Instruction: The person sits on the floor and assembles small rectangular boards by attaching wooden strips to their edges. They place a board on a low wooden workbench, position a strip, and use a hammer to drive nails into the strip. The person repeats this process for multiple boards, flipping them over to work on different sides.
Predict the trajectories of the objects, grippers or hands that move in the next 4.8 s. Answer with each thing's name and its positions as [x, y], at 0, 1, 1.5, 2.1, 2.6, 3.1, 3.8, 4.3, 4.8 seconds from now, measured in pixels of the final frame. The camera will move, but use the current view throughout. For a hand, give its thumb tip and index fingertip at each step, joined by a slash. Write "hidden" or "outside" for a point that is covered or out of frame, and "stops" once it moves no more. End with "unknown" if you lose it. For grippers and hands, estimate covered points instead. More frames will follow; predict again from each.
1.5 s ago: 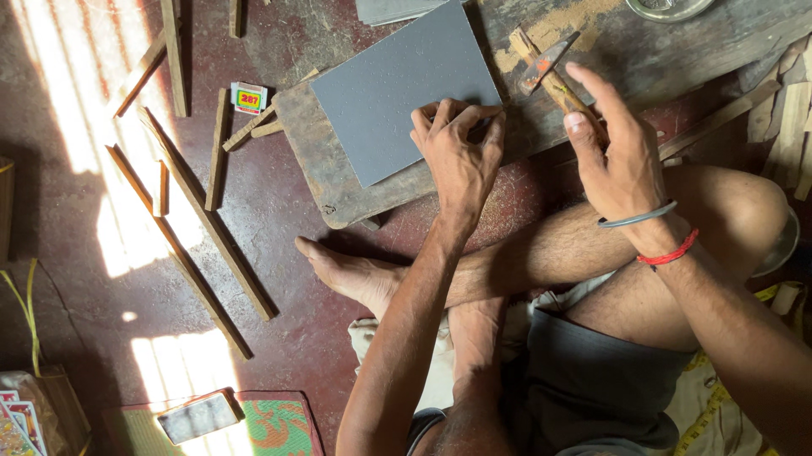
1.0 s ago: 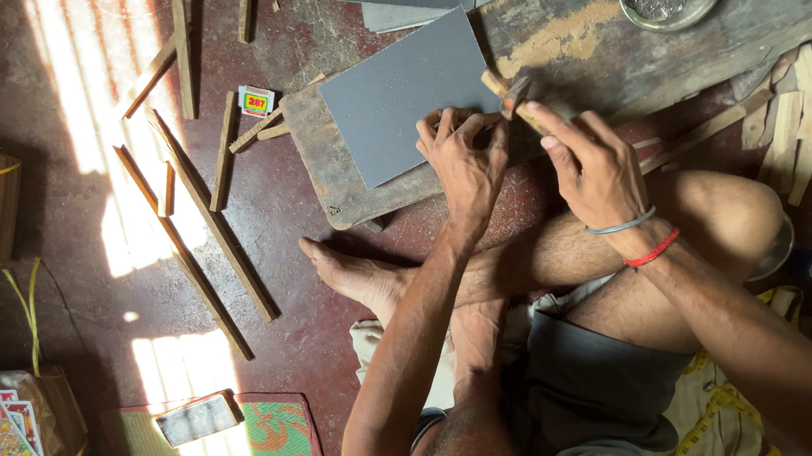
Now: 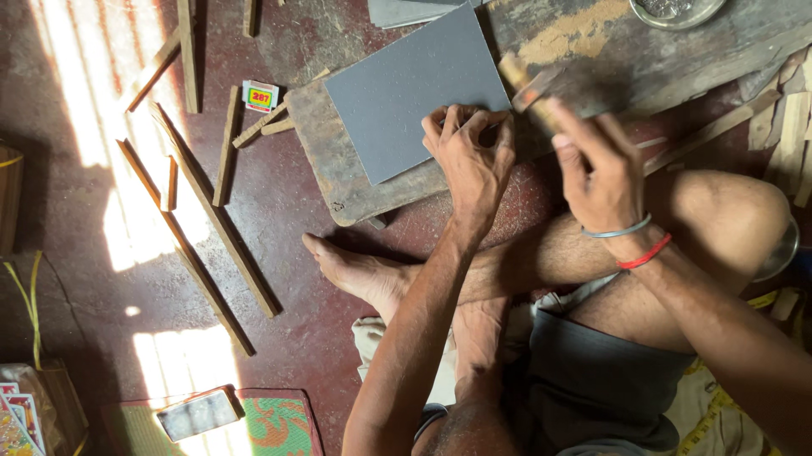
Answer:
wooden-handled hammer: [554, 117] [570, 113] [552, 120] [544, 121] [545, 110] [556, 104] [572, 96] [547, 115] [541, 131]
left hand: [508, 124]/[503, 118] [505, 131]/[500, 120] [482, 153]/[491, 131] [484, 157]/[491, 128] stops
right hand: [563, 131]/[558, 93] [579, 132]/[577, 101] [566, 140]/[560, 107] [562, 137]/[550, 105] [571, 132]/[561, 103] [569, 125]/[562, 94] [587, 110]/[583, 82] [564, 126]/[557, 96] [561, 146]/[551, 115]

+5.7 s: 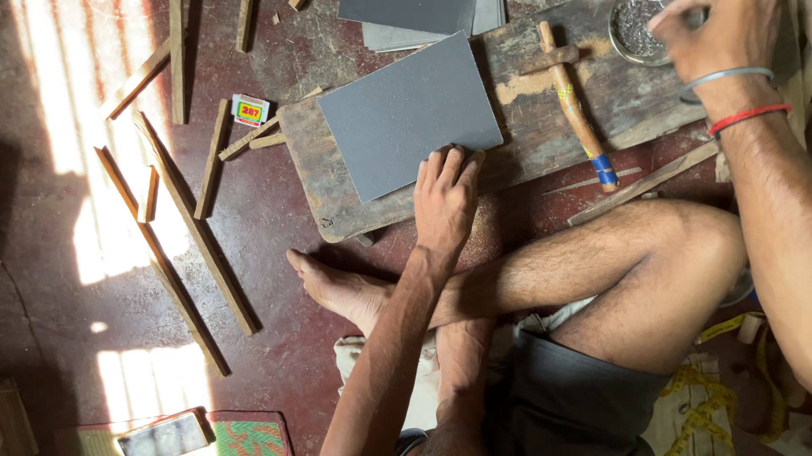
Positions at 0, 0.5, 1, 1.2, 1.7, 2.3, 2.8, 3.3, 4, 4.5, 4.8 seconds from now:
grey rectangular board: [410, 117] [410, 117] [410, 117] [410, 117] [410, 117] [423, 152] [417, 155] [421, 153] [363, 163] stops
left hand: [464, 171]/[476, 147] [467, 175]/[476, 149] [457, 182]/[467, 155] [394, 199]/[392, 183] [367, 198]/[356, 175] [375, 194]/[372, 186] [372, 207]/[355, 179] [375, 202]/[366, 186] [371, 201]/[366, 187] [370, 200]/[360, 184] [368, 198]/[357, 186]
right hand: [671, 27]/[679, 27] [672, 26]/[677, 18] [680, 52]/[683, 47] [624, 114]/[626, 108] [543, 119]/[541, 119] [525, 125]/[527, 118] [525, 123]/[522, 117] [522, 125]/[519, 119] [537, 123]/[531, 120] [383, 170]/[376, 170] [378, 177]/[375, 169]

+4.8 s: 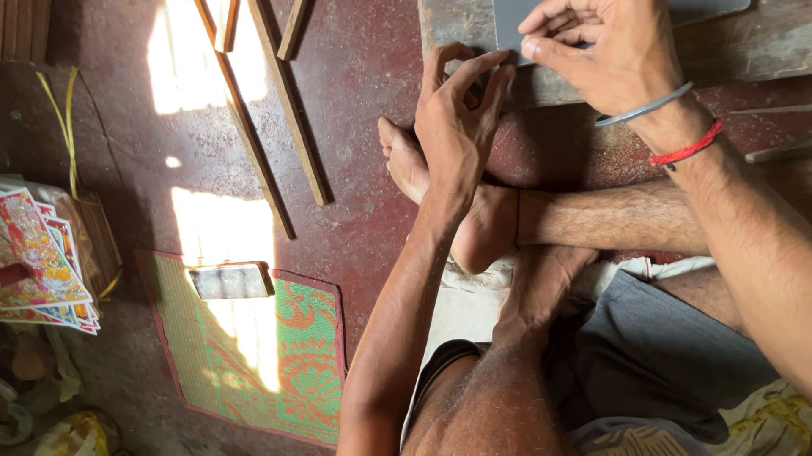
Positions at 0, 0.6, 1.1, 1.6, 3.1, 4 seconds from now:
small metal nail: [523, 42] [525, 49] [526, 48] [532, 46] [516, 65] [518, 66]
left hand: [508, 71]/[500, 50] [517, 64]/[511, 48] [514, 65]/[514, 47] [493, 62]/[482, 56] [523, 79]/[508, 67] [520, 85]/[501, 71]
right hand: [530, 44]/[530, 30] [539, 51]/[541, 37] [542, 50]/[544, 38] [545, 42]/[537, 32] [526, 58]/[528, 17] [525, 57]/[526, 13]

